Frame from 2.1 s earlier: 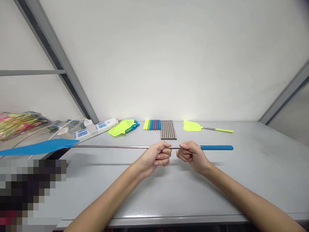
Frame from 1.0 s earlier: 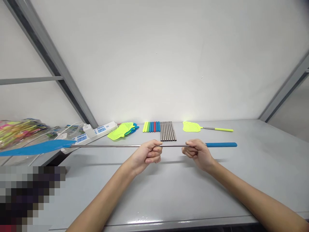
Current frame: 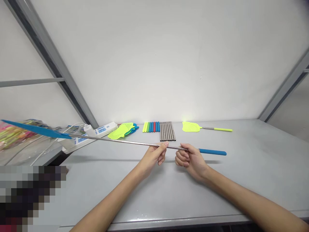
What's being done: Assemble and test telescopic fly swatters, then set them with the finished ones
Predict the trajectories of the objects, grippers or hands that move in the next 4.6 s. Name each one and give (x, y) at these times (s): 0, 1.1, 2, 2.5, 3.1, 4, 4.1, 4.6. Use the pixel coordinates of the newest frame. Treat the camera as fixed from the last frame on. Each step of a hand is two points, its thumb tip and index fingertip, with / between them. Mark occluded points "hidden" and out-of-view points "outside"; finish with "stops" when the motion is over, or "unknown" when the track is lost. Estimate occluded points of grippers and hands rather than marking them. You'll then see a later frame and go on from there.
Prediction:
blue telescopic fly swatter: (116, 141) (117, 150) (111, 150) (114, 148) (110, 146) (114, 148) (111, 148) (105, 156)
left hand: (168, 142)/(162, 156) (172, 150)/(166, 166) (172, 149)/(159, 158) (167, 146)/(152, 154) (163, 145)/(150, 153) (163, 144)/(152, 156) (167, 146)/(156, 158) (177, 154)/(173, 168)
right hand: (181, 144)/(190, 157) (173, 152)/(180, 168) (178, 148)/(192, 158) (181, 146)/(195, 156) (181, 144)/(193, 156) (186, 142)/(199, 154) (184, 143)/(196, 157) (178, 149)/(186, 167)

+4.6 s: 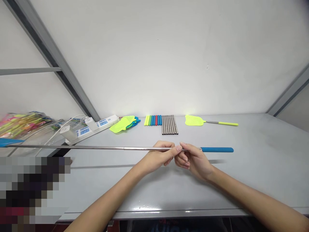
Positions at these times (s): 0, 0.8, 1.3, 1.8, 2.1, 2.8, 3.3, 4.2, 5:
blue telescopic fly swatter: (103, 148) (103, 147) (105, 144) (107, 145) (107, 145) (103, 144) (99, 141) (105, 136) (110, 136)
left hand: (180, 147)/(175, 161) (177, 146)/(174, 164) (178, 141)/(179, 163) (177, 143)/(172, 163) (177, 143)/(171, 163) (173, 143)/(176, 159) (170, 143)/(180, 152) (165, 138)/(168, 145) (163, 135)/(165, 145)
right hand: (181, 142)/(189, 161) (180, 144)/(187, 162) (180, 145)/(187, 163) (178, 147)/(184, 163) (178, 147)/(184, 162) (178, 142)/(183, 159) (176, 143)/(181, 152) (181, 140)/(190, 149) (185, 135)/(193, 148)

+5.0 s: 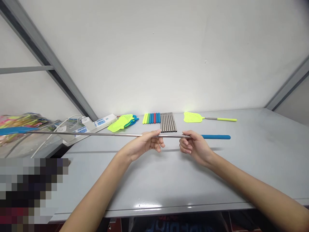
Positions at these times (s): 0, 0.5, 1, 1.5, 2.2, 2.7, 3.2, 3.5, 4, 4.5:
blue telescopic fly swatter: (105, 134) (102, 139) (99, 140) (95, 140) (93, 139) (92, 139) (95, 138) (105, 131) (100, 132) (98, 131)
left hand: (161, 132)/(163, 142) (173, 138)/(171, 153) (173, 140)/(177, 155) (173, 141)/(179, 155) (172, 141)/(178, 156) (172, 141)/(176, 156) (169, 140)/(167, 153) (166, 135)/(158, 143) (159, 132)/(151, 140) (159, 131)/(150, 138)
right hand: (184, 132)/(191, 144) (177, 139)/(180, 154) (174, 139)/(180, 157) (173, 139)/(179, 156) (173, 139)/(178, 156) (173, 140)/(177, 157) (173, 139)/(178, 155) (174, 135)/(185, 148) (178, 133)/(189, 144) (182, 131)/(193, 142)

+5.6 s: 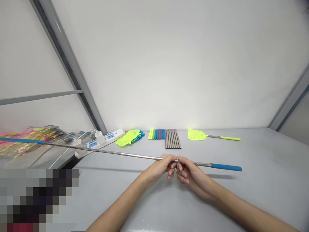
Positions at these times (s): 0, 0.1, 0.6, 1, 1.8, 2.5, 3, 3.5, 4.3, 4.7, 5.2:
blue telescopic fly swatter: (116, 153) (118, 152) (128, 153) (139, 157) (173, 152) (195, 151) (215, 162) (214, 164) (217, 158) (215, 160) (220, 167)
left hand: (177, 158)/(173, 169) (177, 156)/(172, 167) (174, 150)/(172, 156) (180, 153)/(179, 160) (171, 147)/(179, 159) (148, 144)/(151, 147) (175, 152)/(174, 162) (180, 159)/(186, 189) (171, 151)/(176, 175) (174, 156)/(182, 178) (179, 165)/(185, 198)
right hand: (181, 156)/(183, 172) (181, 156)/(182, 171) (191, 151)/(191, 160) (183, 155)/(180, 162) (186, 152)/(183, 151) (194, 147)/(190, 148) (184, 153)/(178, 160) (181, 159)/(186, 186) (184, 153)/(187, 174) (184, 155)/(186, 176) (180, 162)/(189, 191)

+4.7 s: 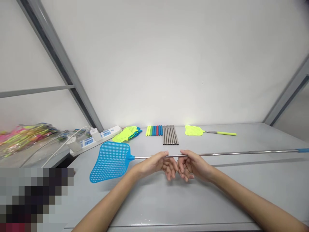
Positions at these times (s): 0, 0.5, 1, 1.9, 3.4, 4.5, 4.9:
blue telescopic fly swatter: (211, 155) (216, 162) (214, 156) (223, 155) (222, 156) (226, 158) (225, 157)
left hand: (171, 152)/(178, 173) (175, 160)/(181, 192) (175, 154)/(183, 179) (165, 146)/(162, 155) (167, 146)/(161, 159) (167, 146)/(170, 150) (165, 147)/(171, 148)
right hand: (181, 151)/(183, 171) (177, 157)/(186, 185) (177, 153)/(184, 175) (182, 147)/(189, 164) (181, 149)/(185, 163) stops

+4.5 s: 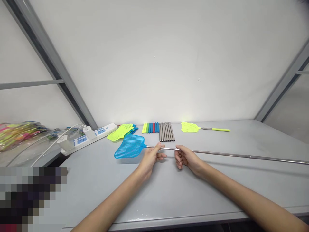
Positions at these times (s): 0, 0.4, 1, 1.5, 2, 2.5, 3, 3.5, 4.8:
blue telescopic fly swatter: (220, 153) (219, 152) (217, 148) (218, 156) (216, 154) (220, 160) (216, 150) (203, 145) (213, 153)
left hand: (163, 143)/(167, 146) (161, 143)/(167, 145) (165, 145)/(175, 146) (171, 151)/(181, 149) (175, 155)/(184, 155) (174, 151)/(185, 156) (166, 146)/(181, 152) (152, 142)/(168, 144) (161, 153)/(175, 155)
right hand: (177, 146)/(179, 160) (176, 145)/(180, 160) (178, 146)/(179, 164) (174, 151)/(175, 176) (173, 153)/(168, 187) (170, 154)/(162, 168) (171, 149)/(162, 157) (176, 143)/(174, 155) (175, 153)/(174, 174)

